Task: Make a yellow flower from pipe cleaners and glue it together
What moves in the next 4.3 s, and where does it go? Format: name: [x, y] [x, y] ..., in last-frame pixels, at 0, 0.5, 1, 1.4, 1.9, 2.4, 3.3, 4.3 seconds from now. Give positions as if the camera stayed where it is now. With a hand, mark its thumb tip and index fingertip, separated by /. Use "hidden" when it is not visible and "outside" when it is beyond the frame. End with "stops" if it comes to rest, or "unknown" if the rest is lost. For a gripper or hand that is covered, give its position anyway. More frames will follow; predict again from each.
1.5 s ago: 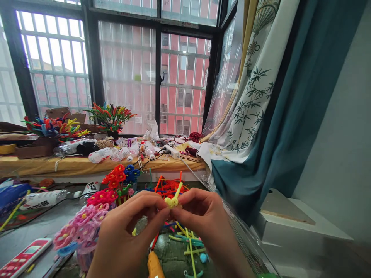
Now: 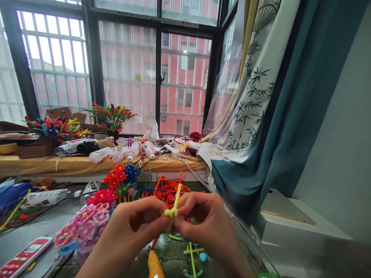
yellow pipe cleaner flower: [172, 212] [175, 214] [177, 208] [170, 212] [174, 210] [169, 211] [173, 208] [163, 200]
left hand: [178, 220]/[172, 228] [159, 227]/[169, 221] [164, 226]/[177, 223] [175, 213]/[169, 223] [153, 217]/[168, 214] [174, 210]/[169, 223] [170, 224]/[169, 211] [152, 207]/[156, 208]
right hand: [163, 230]/[180, 223] [171, 228]/[184, 216] [170, 225]/[185, 215] [169, 223]/[178, 233] [170, 221]/[181, 214] [162, 233]/[172, 214] [172, 207]/[166, 218] [170, 205]/[161, 213]

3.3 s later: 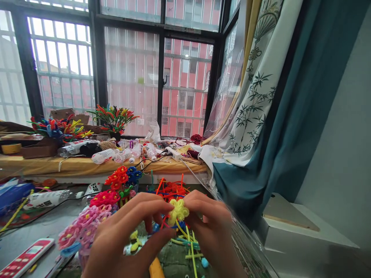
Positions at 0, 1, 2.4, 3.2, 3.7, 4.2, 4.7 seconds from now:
yellow pipe cleaner flower: [178, 210] [168, 202] [175, 209] [173, 197] [174, 202] [175, 210] [175, 199]
left hand: [175, 226]/[175, 213] [157, 208]/[161, 210] [178, 209]/[171, 224] [164, 210]/[173, 206] [173, 208]/[172, 217] [179, 210]/[174, 227] [168, 208]/[171, 210]
right hand: [177, 209]/[172, 220] [175, 207]/[166, 215] [181, 209]/[171, 225] [173, 199]/[174, 220] [175, 204]/[176, 222] [174, 212]/[175, 231] [176, 196]/[171, 220]

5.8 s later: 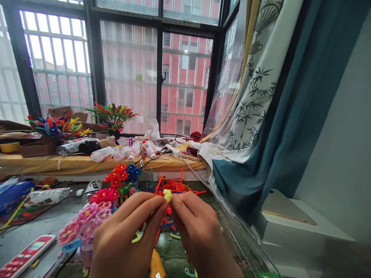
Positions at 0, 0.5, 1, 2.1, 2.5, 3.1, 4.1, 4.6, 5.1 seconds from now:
yellow pipe cleaner flower: [168, 195] [165, 201] [166, 203] [167, 197] [169, 196] [167, 196] [167, 201] [170, 194] [173, 194]
left hand: [162, 206]/[167, 204] [166, 208]/[165, 216] [162, 206]/[160, 207] [160, 204]/[165, 204] [161, 203]/[167, 206] [166, 203]/[166, 214] [170, 205]/[166, 215] [160, 208]/[165, 205] [163, 213]/[168, 202]
right hand: [173, 202]/[165, 208] [172, 208]/[164, 216] [166, 207]/[165, 226] [169, 205]/[165, 217] [171, 205]/[166, 215] [169, 204]/[164, 215] [169, 209]/[164, 221] [168, 200]/[168, 216] [172, 199]/[177, 219]

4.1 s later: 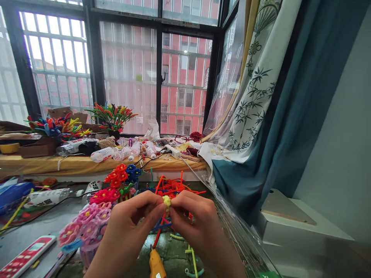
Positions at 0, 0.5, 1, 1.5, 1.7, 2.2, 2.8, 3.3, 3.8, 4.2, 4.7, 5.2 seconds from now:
yellow pipe cleaner flower: [167, 202] [170, 194] [173, 194] [173, 201] [172, 204] [170, 211] [169, 198] [171, 200] [170, 203] [170, 209] [175, 210] [179, 214]
left hand: [170, 205]/[166, 215] [160, 208]/[165, 205] [163, 213]/[168, 202] [166, 211]/[175, 210] [166, 210]/[175, 217] [168, 212]/[168, 229] [158, 211]/[167, 205] [157, 208]/[168, 210] [162, 207]/[167, 212] [164, 212]/[166, 221] [166, 216]/[166, 206] [175, 218]/[173, 208]
right hand: [169, 209]/[164, 221] [168, 200]/[168, 216] [172, 199]/[177, 219] [173, 208]/[179, 219] [173, 212]/[179, 222] [169, 221]/[177, 229] [170, 201]/[170, 216] [170, 205]/[170, 216] [169, 207]/[168, 220] [166, 215]/[165, 224] [173, 213]/[171, 223] [177, 211]/[171, 223]

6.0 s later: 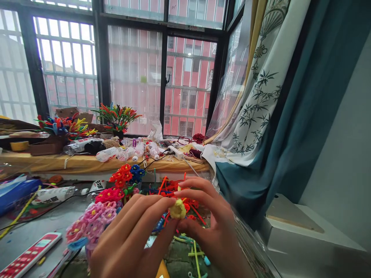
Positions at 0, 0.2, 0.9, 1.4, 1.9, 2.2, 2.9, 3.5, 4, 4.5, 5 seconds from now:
yellow pipe cleaner flower: [178, 209] [177, 203] [179, 207] [178, 212] [181, 219] [181, 211] [178, 206] [173, 202] [173, 195] [170, 191] [178, 197]
left hand: [165, 214]/[170, 204] [163, 211]/[172, 203] [166, 226]/[177, 209] [170, 215]/[177, 203] [178, 225]/[187, 219] [179, 218]/[181, 209] [173, 213]/[176, 203] [180, 207]/[176, 207] [181, 205]/[179, 213] [179, 200]/[177, 208] [182, 204]/[184, 207]
right hand: [172, 223]/[174, 199] [177, 209]/[174, 207] [184, 208]/[174, 217] [176, 220]/[174, 202] [174, 225]/[182, 224] [175, 220]/[178, 202] [172, 213]/[165, 229] [169, 212]/[167, 223] [169, 210]/[173, 235] [169, 207]/[167, 224] [174, 210]/[176, 233]

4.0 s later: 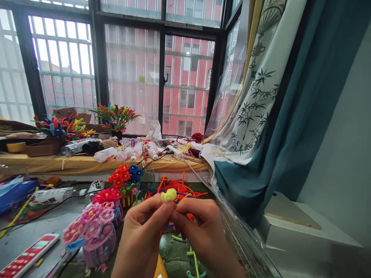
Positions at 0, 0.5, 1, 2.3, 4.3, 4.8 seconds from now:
yellow pipe cleaner flower: [169, 195] [166, 191] [175, 197] [177, 198] [181, 195] [182, 196]
left hand: [176, 205]/[175, 213] [175, 200]/[174, 208] [178, 204]/[180, 207] [177, 205]/[176, 215] unknown
right hand: [165, 210]/[169, 235] [165, 207]/[164, 224] [171, 210]/[173, 233] [179, 201]/[181, 203] [175, 201]/[177, 214] [175, 203]/[176, 215]

